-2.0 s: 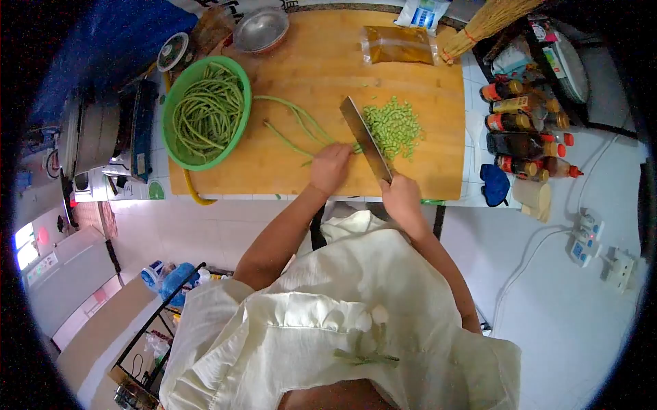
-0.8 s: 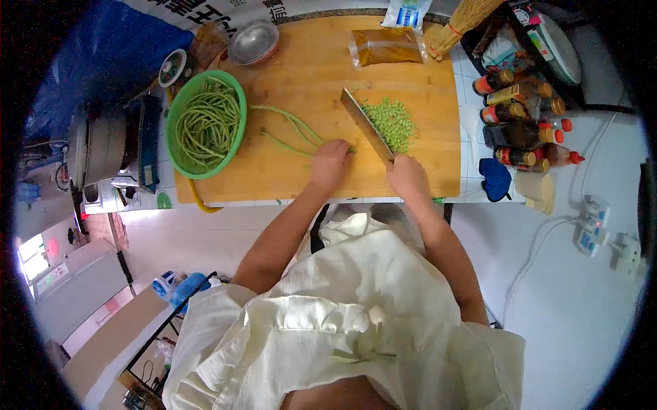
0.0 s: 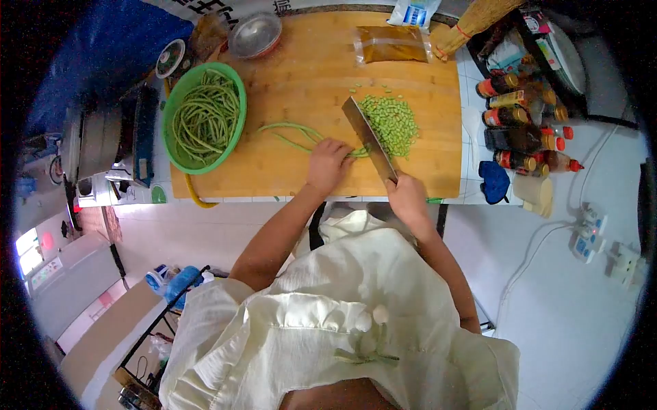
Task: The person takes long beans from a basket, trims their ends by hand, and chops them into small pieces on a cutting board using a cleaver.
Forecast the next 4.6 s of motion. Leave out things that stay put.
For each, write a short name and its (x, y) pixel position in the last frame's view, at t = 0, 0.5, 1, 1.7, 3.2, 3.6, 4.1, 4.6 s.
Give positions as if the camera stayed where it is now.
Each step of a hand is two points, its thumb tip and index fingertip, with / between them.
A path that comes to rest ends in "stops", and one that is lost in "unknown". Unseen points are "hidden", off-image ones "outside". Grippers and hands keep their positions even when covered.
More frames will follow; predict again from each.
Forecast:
steel cleaver: (371, 141) (366, 141) (363, 121) (339, 131) (360, 141) (345, 120) (355, 141) (347, 136)
small bunch of long beans: (312, 140) (307, 160) (308, 165) (306, 164) (305, 160) stops
left hand: (352, 161)/(350, 150) (349, 157)/(348, 149) (349, 157)/(348, 147) (350, 157)/(341, 152) (346, 155)/(343, 146) (345, 156)/(343, 147) (344, 155)/(337, 146) (330, 162)/(333, 156)
right hand: (388, 181)/(394, 182) (383, 179)/(389, 178) (376, 161)/(383, 161) (366, 165)/(369, 163) (383, 176)/(388, 176) (367, 159)/(373, 159) (374, 177)/(382, 175) (372, 173)/(377, 170)

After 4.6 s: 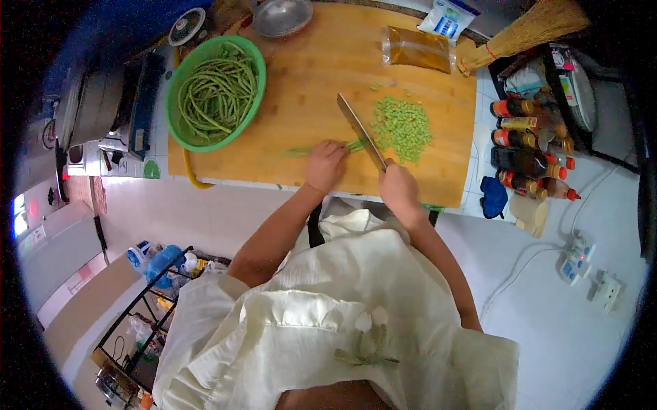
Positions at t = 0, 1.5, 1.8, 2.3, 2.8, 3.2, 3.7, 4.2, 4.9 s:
steel cleaver: (363, 134) (360, 135) (379, 130) (373, 133) (381, 140) (373, 142) (369, 119) (367, 141) (368, 121)
left hand: (343, 157)/(347, 152) (344, 157)/(350, 150) (363, 154)/(365, 150) (361, 154)/(362, 150) (362, 154)/(362, 150) (361, 154)/(360, 150) (361, 153)/(358, 146) (359, 153)/(352, 147) (349, 157)/(348, 150)
right hand: (384, 174)/(387, 172) (379, 174)/(385, 166) (393, 172)/(400, 165) (391, 169)/(399, 166) (400, 174)/(405, 173) (392, 180)/(399, 181) (381, 158)/(389, 155) (384, 177)/(391, 177) (382, 161)/(389, 154)

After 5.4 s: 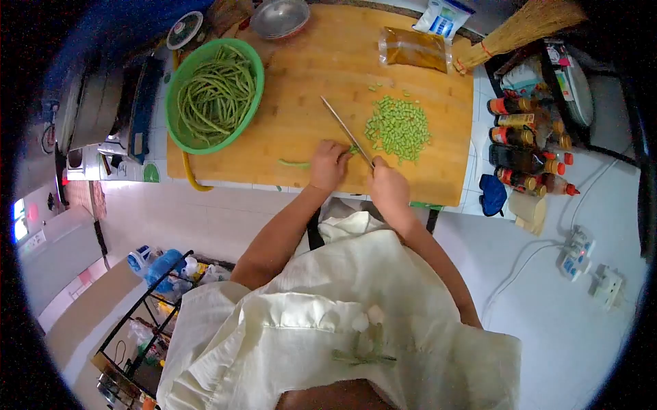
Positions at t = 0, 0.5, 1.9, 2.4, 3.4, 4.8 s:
steel cleaver: (350, 134) (375, 129) (362, 134) (362, 119) (361, 123) (363, 134)
small bunch of long beans: (320, 160) (333, 156) (330, 155) (331, 156) (333, 155) (354, 149)
left hand: (347, 155)/(346, 149) (361, 154)/(357, 144) (350, 155)/(348, 149) (347, 156)/(347, 149) (354, 153)/(352, 147) (344, 156)/(345, 150)
right hand: (373, 170)/(378, 167) (389, 168)/(395, 163) (379, 174)/(384, 171) (377, 157)/(383, 156) (376, 162)/(382, 158) (382, 172)/(388, 169)

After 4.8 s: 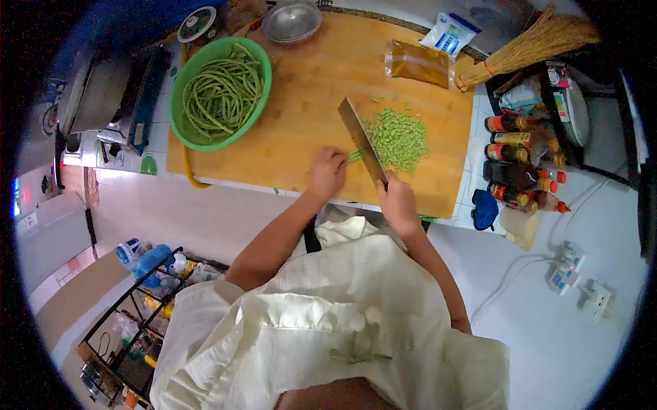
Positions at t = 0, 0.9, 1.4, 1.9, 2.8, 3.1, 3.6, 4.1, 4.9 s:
steel cleaver: (363, 143) (355, 145) (359, 125) (360, 140) (357, 144) (346, 129) (353, 144) (360, 126) (360, 122)
right hand: (380, 181)/(385, 179) (371, 183)/(378, 181) (370, 164)/(376, 159) (374, 178)/(380, 176) (373, 185)/(378, 180) (363, 171)/(368, 169) (369, 181)/(374, 177) (369, 166)/(375, 166) (369, 162)/(375, 158)

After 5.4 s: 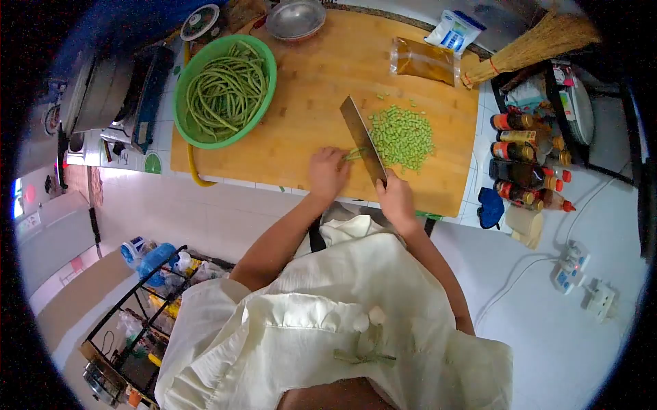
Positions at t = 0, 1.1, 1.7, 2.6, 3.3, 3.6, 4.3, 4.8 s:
steel cleaver: (363, 141) (350, 132) (354, 144) (366, 137) (351, 125) (355, 137) (350, 127) (339, 135)
right hand: (378, 183)/(384, 177) (368, 173)/(373, 173) (371, 183)/(377, 176) (379, 178)/(385, 173) (366, 168)/(374, 162) (372, 179)/(378, 172) (368, 167)/(373, 159) (362, 176)/(367, 170)

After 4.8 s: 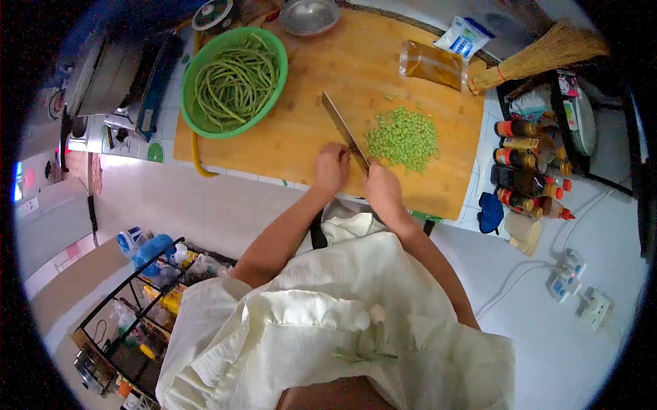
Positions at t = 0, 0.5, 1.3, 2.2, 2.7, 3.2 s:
steel cleaver: (346, 133) (437, 131) (427, 120) (455, 147) (428, 125) (383, 143)
pile of chopped beans: (403, 138) (402, 138) (403, 130) (401, 110) (404, 114) (396, 111)
left hand: (345, 154)/(345, 152) (355, 162)/(342, 132) (394, 159)/(397, 139) (406, 134)/(409, 117) (398, 139)/(402, 103) (336, 141)/(329, 122)
right hand: (367, 174)/(372, 169) (432, 171)/(435, 167) (430, 164)/(435, 163) (453, 184)/(455, 183) (423, 160)/(428, 163) (407, 180)/(411, 177)

